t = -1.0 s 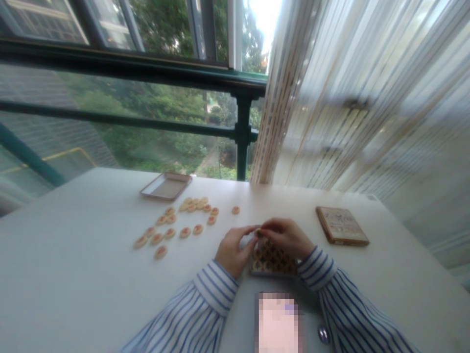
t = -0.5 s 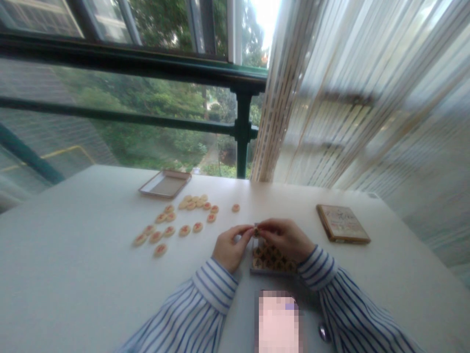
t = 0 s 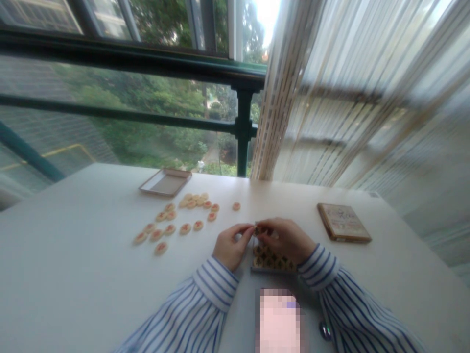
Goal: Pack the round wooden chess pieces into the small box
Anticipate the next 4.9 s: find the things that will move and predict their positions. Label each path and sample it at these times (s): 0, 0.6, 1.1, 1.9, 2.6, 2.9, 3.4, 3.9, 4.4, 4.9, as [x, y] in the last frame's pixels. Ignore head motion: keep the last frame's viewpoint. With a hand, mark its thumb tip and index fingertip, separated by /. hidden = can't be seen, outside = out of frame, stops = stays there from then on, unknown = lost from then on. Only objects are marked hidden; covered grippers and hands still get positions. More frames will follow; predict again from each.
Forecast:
right hand: [260, 239]/[256, 230] [259, 240]/[255, 230] [260, 239]/[256, 231] [262, 240]/[262, 235] [260, 240]/[262, 238] stops

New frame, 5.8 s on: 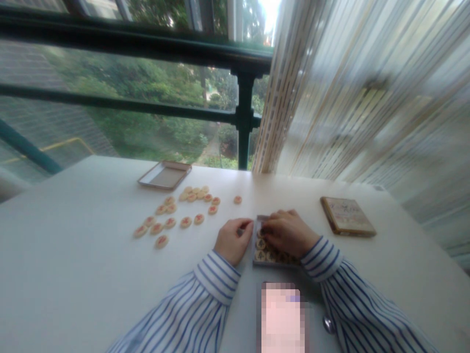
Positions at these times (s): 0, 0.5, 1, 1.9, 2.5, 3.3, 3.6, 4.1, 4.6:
left hand: [252, 225]/[254, 223] [253, 225]/[253, 223] [253, 226]/[254, 224] [256, 235]/[256, 228] [254, 235]/[254, 229] [244, 233]/[247, 227] [219, 219]/[222, 213] [181, 192]/[183, 189] [182, 189]/[186, 185]
right hand: [267, 236]/[265, 234] [265, 236]/[265, 234] [274, 228]/[272, 225] [299, 237]/[293, 228] [296, 238]/[290, 227] [296, 232]/[291, 224] [272, 215]/[269, 212] [229, 199]/[227, 196] [215, 192]/[210, 187]

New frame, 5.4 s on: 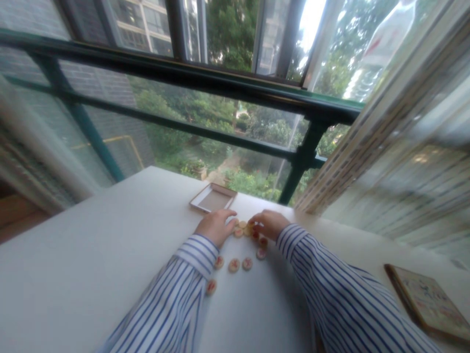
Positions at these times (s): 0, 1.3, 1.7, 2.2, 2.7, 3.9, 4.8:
round wooden chess piece with black character: [249, 228] [250, 218] [248, 220] [232, 233] [230, 243] stops
round wooden chess piece with black character: hidden hidden hidden hidden [247, 232] [251, 232] [250, 214]
left hand: [235, 220]/[237, 215] [247, 222]/[248, 211] [251, 223]/[249, 217] [236, 239]/[235, 233] [233, 244]/[233, 240] [229, 225]/[229, 218] [246, 222]/[248, 209]
right hand: [255, 228]/[250, 224] [254, 214]/[249, 217] [252, 217]/[248, 221] [254, 220]/[250, 221] [254, 225]/[251, 223] [252, 235]/[251, 230] [254, 213]/[252, 213]

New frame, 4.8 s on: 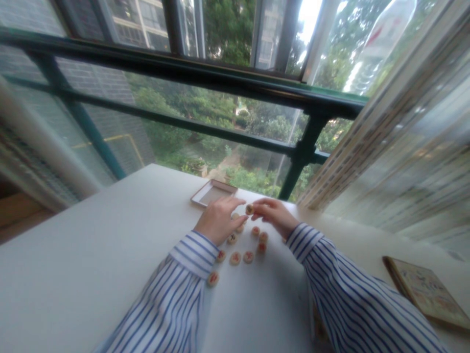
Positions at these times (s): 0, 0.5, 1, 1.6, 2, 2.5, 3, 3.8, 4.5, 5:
round wooden chess piece with black character: [250, 209] [249, 210] [258, 214] [284, 230] [307, 248] [328, 275] [331, 277] [330, 268] [325, 269] [323, 268]
left hand: [246, 216]/[247, 203] [250, 215]/[249, 207] [258, 219]/[257, 211] [282, 238]/[279, 226] [305, 256]/[300, 243] [327, 284]/[324, 267] [330, 287]/[324, 267] [329, 265]/[323, 259] [323, 266]/[323, 259] [307, 262]/[303, 255]
right hand: [254, 207]/[252, 208] [254, 210]/[251, 210] [262, 211]/[258, 211] [288, 229]/[282, 228] [314, 249]/[302, 243] [338, 278]/[324, 271] [340, 281]/[329, 276] [336, 274]/[329, 267] [327, 279]/[320, 263] [326, 278]/[320, 267]

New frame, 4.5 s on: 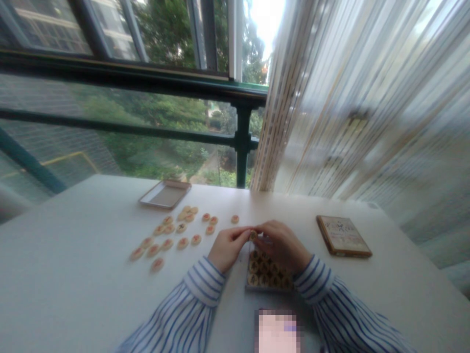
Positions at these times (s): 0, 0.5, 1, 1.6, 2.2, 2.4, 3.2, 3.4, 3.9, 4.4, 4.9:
round wooden chess piece with black character: [254, 235] [257, 236] [257, 243] stops
left hand: [252, 233]/[257, 229] [244, 234]/[245, 231] [244, 237]/[246, 234] [245, 238]/[248, 236] [246, 238]/[247, 236] [246, 238]/[247, 236] [246, 238]/[248, 237] [246, 239]/[248, 237] [246, 238]/[248, 237] [245, 239]/[247, 236] [239, 242]/[241, 238]
right hand: [256, 242]/[252, 232] [259, 243]/[257, 236] [259, 246]/[259, 243] [260, 247]/[262, 246] [259, 247]/[262, 247] [259, 247]/[261, 247] [261, 247]/[261, 251] [260, 248]/[261, 251] [260, 248]/[261, 251] [264, 243]/[265, 246] [262, 240]/[258, 236]

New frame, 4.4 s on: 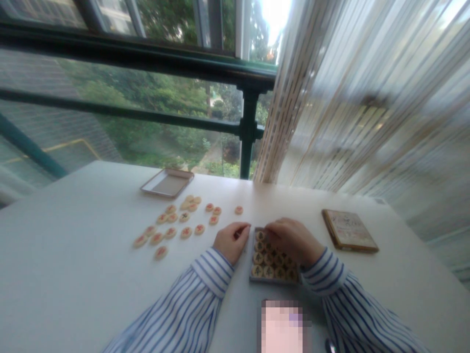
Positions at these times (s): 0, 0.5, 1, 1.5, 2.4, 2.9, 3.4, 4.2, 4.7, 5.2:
round wooden chess piece with black character: [184, 217] [184, 217] [184, 217] [184, 217] [186, 213] [192, 210] [206, 210] [235, 220] [247, 226] [256, 228]
left hand: [249, 229]/[251, 227] [243, 233]/[245, 229] [200, 225]/[200, 217] [185, 220]/[185, 212] [186, 217]/[188, 208] [193, 216]/[194, 203] [209, 217]/[208, 204] [236, 225]/[238, 212] [249, 230]/[251, 217] [258, 234]/[260, 220]
right hand: [268, 234]/[269, 238] [267, 231]/[262, 227] [243, 225]/[241, 221] [214, 223]/[214, 223] [216, 222]/[216, 222] [223, 224]/[222, 222] [237, 225]/[234, 222] [263, 229]/[259, 224] [272, 229]/[267, 224] [277, 227]/[271, 222]

